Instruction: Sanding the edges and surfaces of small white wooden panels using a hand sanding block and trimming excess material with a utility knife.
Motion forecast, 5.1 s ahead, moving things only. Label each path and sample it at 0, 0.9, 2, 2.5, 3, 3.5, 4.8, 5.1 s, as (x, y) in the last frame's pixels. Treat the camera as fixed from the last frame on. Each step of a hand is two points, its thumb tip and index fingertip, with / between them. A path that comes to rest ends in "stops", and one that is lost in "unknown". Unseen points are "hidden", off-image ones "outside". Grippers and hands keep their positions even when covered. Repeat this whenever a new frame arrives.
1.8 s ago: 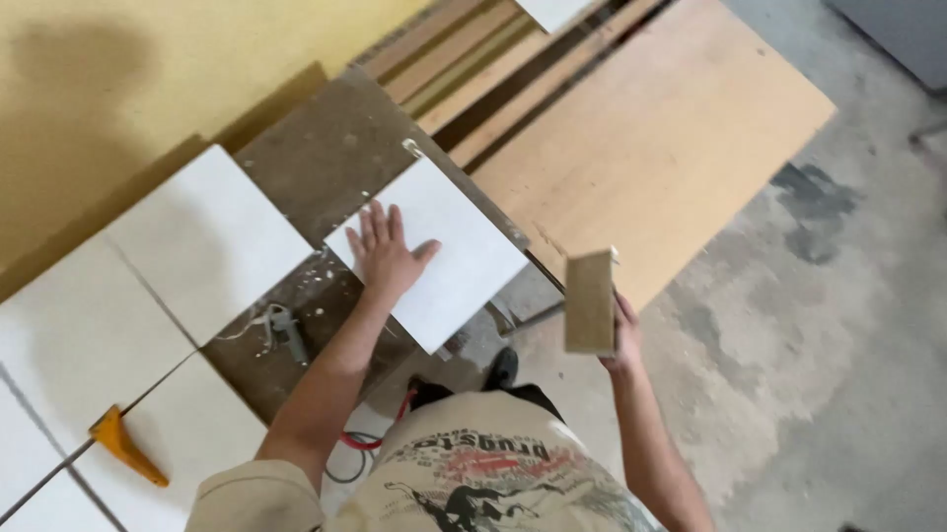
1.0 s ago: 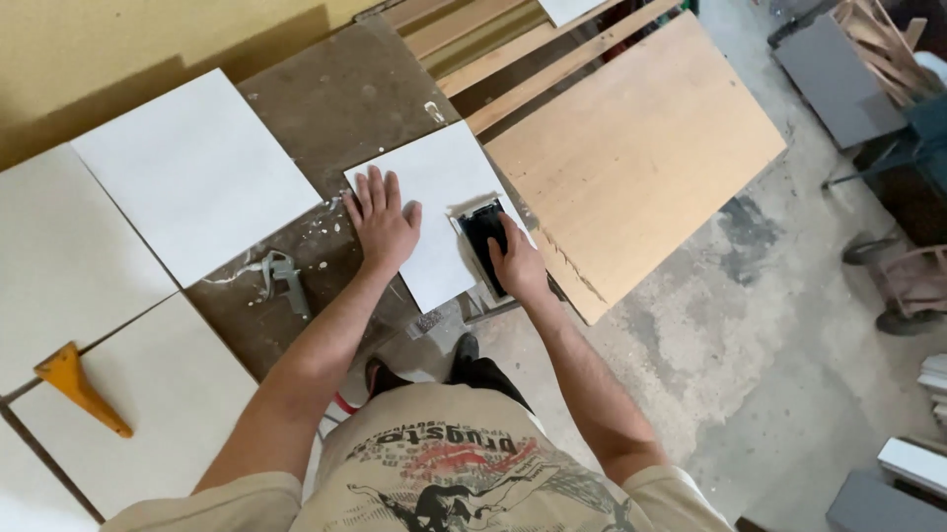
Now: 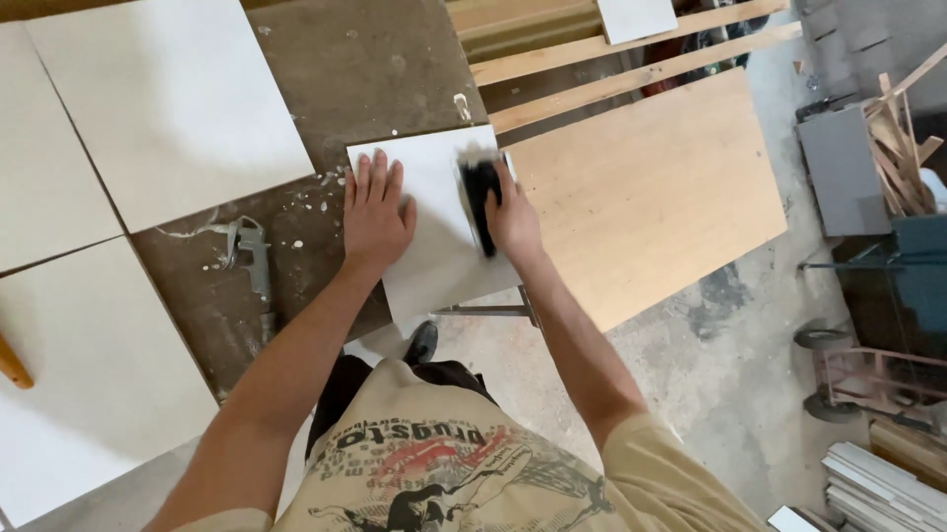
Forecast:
black hand sanding block: (484, 201) (439, 207) (475, 268) (487, 228) (478, 149) (423, 158) (445, 286) (465, 238)
left hand: (411, 198)/(400, 163) (399, 196)/(374, 162) stops
right hand: (492, 194)/(498, 162) (442, 199)/(449, 167) (476, 260)/(482, 228) (491, 216)/(502, 188) (479, 135)/(491, 104) (421, 142)/(430, 111) (444, 280)/(449, 248) (463, 230)/(471, 200)

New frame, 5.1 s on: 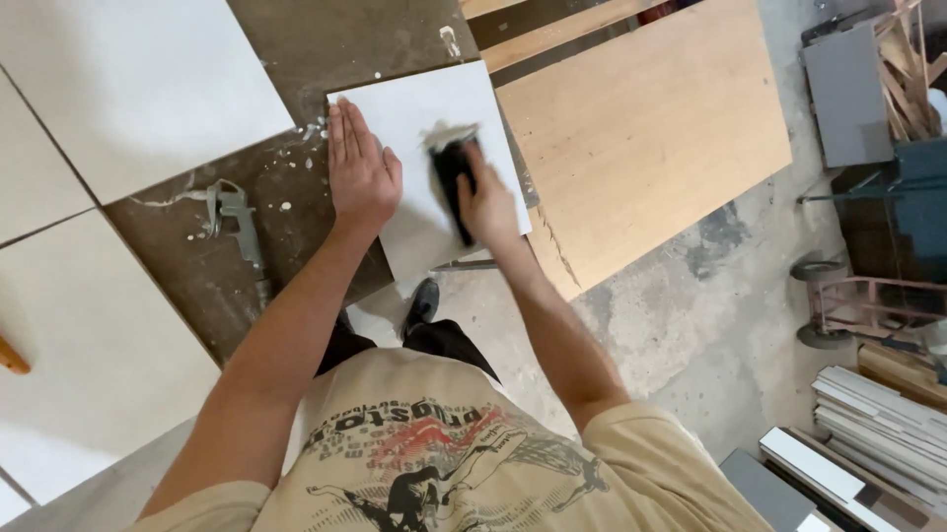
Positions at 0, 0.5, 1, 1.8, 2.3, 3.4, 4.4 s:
black hand sanding block: (462, 188) (494, 227) (513, 212) (477, 239) (495, 196) (483, 171) (585, 260)
left hand: (386, 151)/(356, 107) (385, 150)/(352, 105) (384, 149)/(350, 105) (380, 150)/(353, 105) (385, 151)/(356, 106) (379, 148)/(356, 106) (432, 148)/(372, 83)
right hand: (460, 180)/(466, 146) (494, 221)/(495, 187) (514, 202)/(517, 170) (475, 232)/(478, 201) (500, 186)/(505, 156) (478, 159)/(488, 128) (588, 247)/(600, 243)

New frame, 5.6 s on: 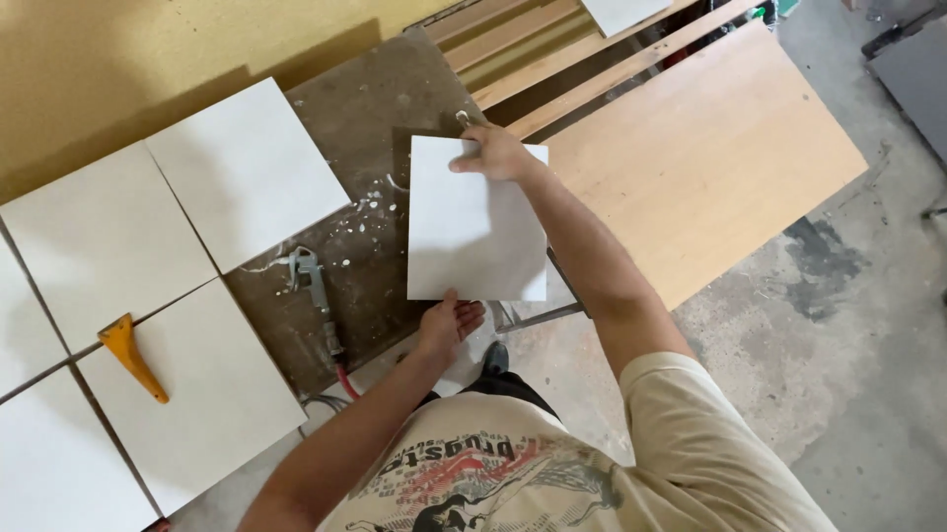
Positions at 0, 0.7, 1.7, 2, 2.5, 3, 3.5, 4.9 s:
small white wooden panel: (478, 220) (459, 227) stops
black hand sanding block: hidden (618, 297) (503, 176) (508, 245) (510, 192) (501, 177) (500, 185) (478, 224)
left hand: (452, 290)/(471, 304) (458, 240)/(429, 198) (426, 218)/(407, 187) (421, 213)/(406, 184) (419, 215)/(408, 185) (419, 215)/(408, 184) (418, 214)/(407, 183) (420, 213)/(394, 183)
right hand: (450, 169)/(457, 141) (605, 292)/(635, 293) (506, 160)/(518, 164) (505, 236)/(522, 234) (508, 177)/(520, 171) (502, 160)/(515, 153) (501, 173)/(515, 164) (476, 217)/(491, 209)

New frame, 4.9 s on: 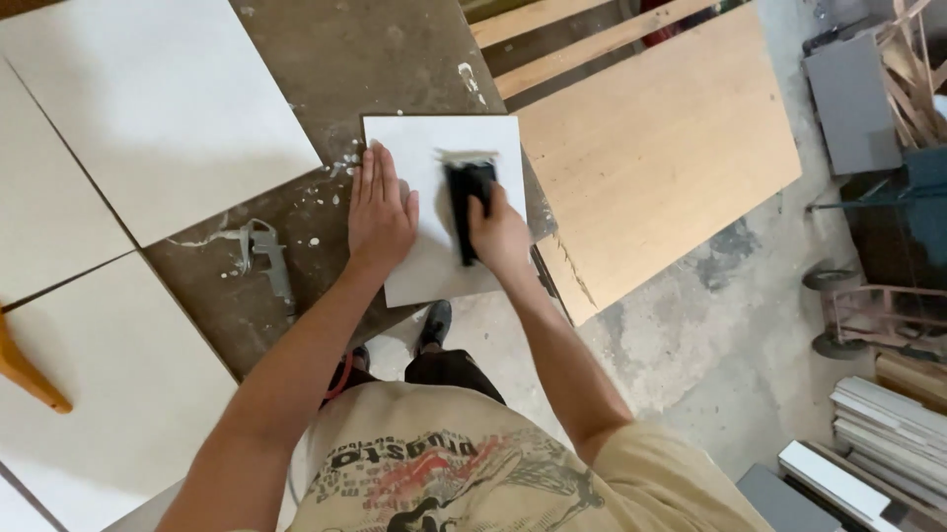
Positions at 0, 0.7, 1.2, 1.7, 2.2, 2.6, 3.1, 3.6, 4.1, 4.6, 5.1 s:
black hand sanding block: (473, 208) (430, 164) (480, 179) (498, 204) (495, 213) (500, 278) (469, 283) (437, 291) (509, 173) (504, 190) (423, 151)
left hand: (413, 192)/(387, 152) (421, 194)/(387, 153) (419, 195)/(384, 154) (427, 207)/(396, 157) (419, 199)/(397, 161) (413, 198)/(394, 162) (409, 198)/(393, 162) (409, 198)/(397, 164) (414, 200)/(402, 167) (414, 202)/(402, 168) (415, 199)/(385, 158)
right hand: (473, 201)/(489, 192) (429, 152)/(447, 143) (485, 167)/(502, 159) (503, 192)/(517, 187) (496, 203)/(510, 200) (508, 269)/(519, 248) (471, 265)/(487, 254) (438, 272)/(457, 262) (515, 152)/(528, 150) (512, 173)/(523, 175) (435, 128)/(451, 126)

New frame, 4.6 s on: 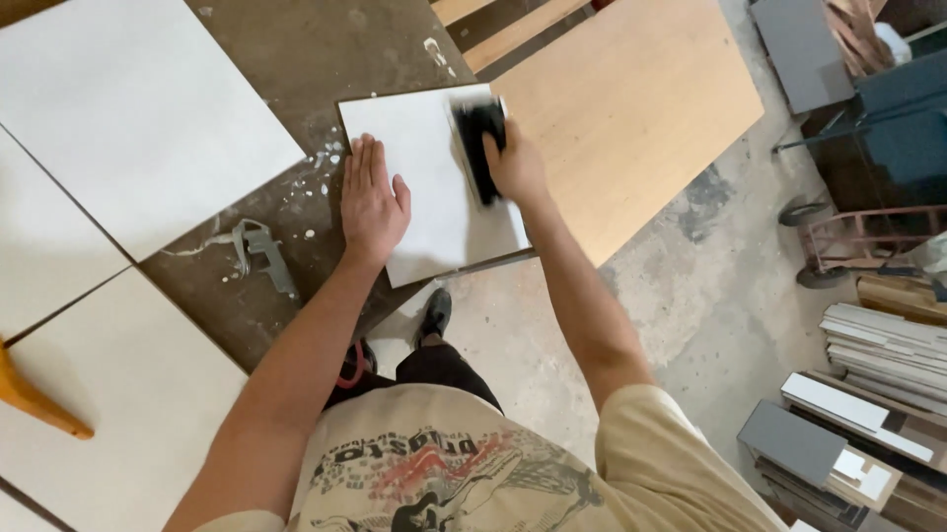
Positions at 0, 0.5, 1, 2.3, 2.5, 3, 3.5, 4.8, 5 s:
black hand sanding block: (484, 149) (405, 118) (417, 154) (589, 163) (581, 233) (567, 229) stops
grey air blow gun with red hose: (265, 254) (265, 254) (265, 254) (265, 254) (265, 254) (265, 254) (257, 255) (473, 292) (517, 280)
left hand: (396, 177)/(379, 144) (397, 172)/(360, 136) (421, 184)/(367, 137) (421, 176)/(386, 140) (430, 167)/(383, 119) (491, 283)/(476, 226) (303, 324)/(294, 321) (454, 226)/(441, 168) (489, 266)/(501, 223)
right hand: (487, 136)/(498, 137) (403, 101)/(419, 99) (414, 144)/(426, 129) (585, 136)/(593, 143) (577, 227)/(583, 221) (580, 207)/(599, 197) (258, 279)/(289, 254) (450, 289)/(465, 302) (499, 274)/(507, 290)

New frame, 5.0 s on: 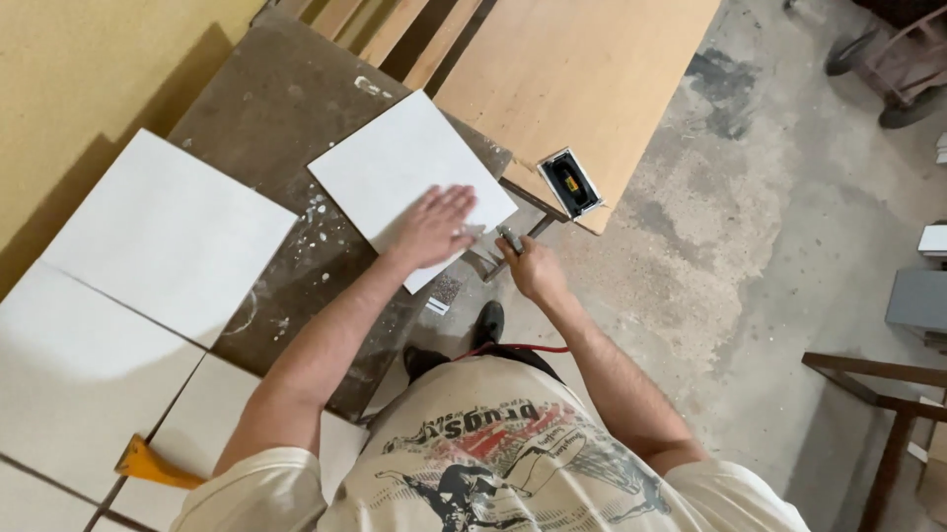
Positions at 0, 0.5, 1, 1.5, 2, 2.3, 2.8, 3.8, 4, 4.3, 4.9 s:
grey air blow gun with red hose: (513, 244) (513, 217) (471, 172) (429, 187) (429, 253) (434, 243) (495, 202) (468, 229) (483, 226) (495, 236) (545, 198)
left hand: (480, 241)/(478, 200) (493, 216)/(475, 171) (444, 131)/(413, 93) (385, 176)/(338, 133) (428, 266)/(406, 226) (396, 214)/(355, 175) (453, 116)/(416, 79) (416, 156)/(367, 129) (484, 246)/(453, 198) (415, 157)/(375, 119) (515, 289)/(502, 260)
right hand: (496, 245)/(514, 257) (493, 217)/(510, 233) (452, 174)/(475, 195) (414, 190)/(442, 208) (415, 262)/(439, 265) (422, 246)/(443, 257) (481, 201)/(494, 222) (451, 238)/(469, 248) (465, 232)/(483, 247) (478, 236)/(494, 257) (525, 204)/(543, 206)

